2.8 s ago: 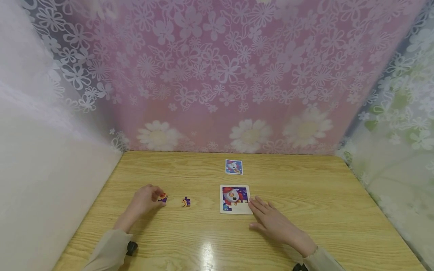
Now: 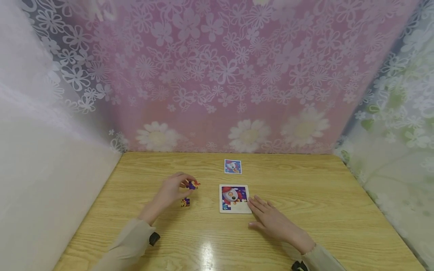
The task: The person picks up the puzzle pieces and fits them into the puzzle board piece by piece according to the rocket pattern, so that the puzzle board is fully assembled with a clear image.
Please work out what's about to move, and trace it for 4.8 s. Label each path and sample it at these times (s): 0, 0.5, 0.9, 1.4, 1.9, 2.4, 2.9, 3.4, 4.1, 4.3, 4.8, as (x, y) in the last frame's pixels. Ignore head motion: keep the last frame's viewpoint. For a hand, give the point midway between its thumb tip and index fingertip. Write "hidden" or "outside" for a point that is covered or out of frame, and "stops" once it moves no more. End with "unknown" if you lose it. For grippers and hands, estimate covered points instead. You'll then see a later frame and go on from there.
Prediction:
red and purple puzzle piece: (193, 185) (216, 188) (231, 197) (236, 204) stops
left hand: (199, 186) (222, 189) (237, 198) (242, 206) (241, 206) (241, 205) (241, 205) (236, 195) (206, 186) (197, 191) (191, 201)

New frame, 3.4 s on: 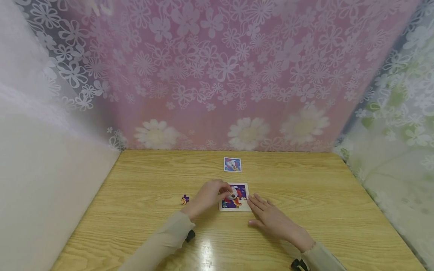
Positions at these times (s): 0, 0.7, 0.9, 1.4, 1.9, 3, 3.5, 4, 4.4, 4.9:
yellow and purple puzzle piece: (185, 199) (185, 199) (185, 199) (185, 199) (188, 197) (227, 185) (242, 200) (243, 203) stops
left hand: (235, 194) (205, 184) (196, 189) (191, 199) (193, 192) (231, 180) (247, 193) (249, 197) stops

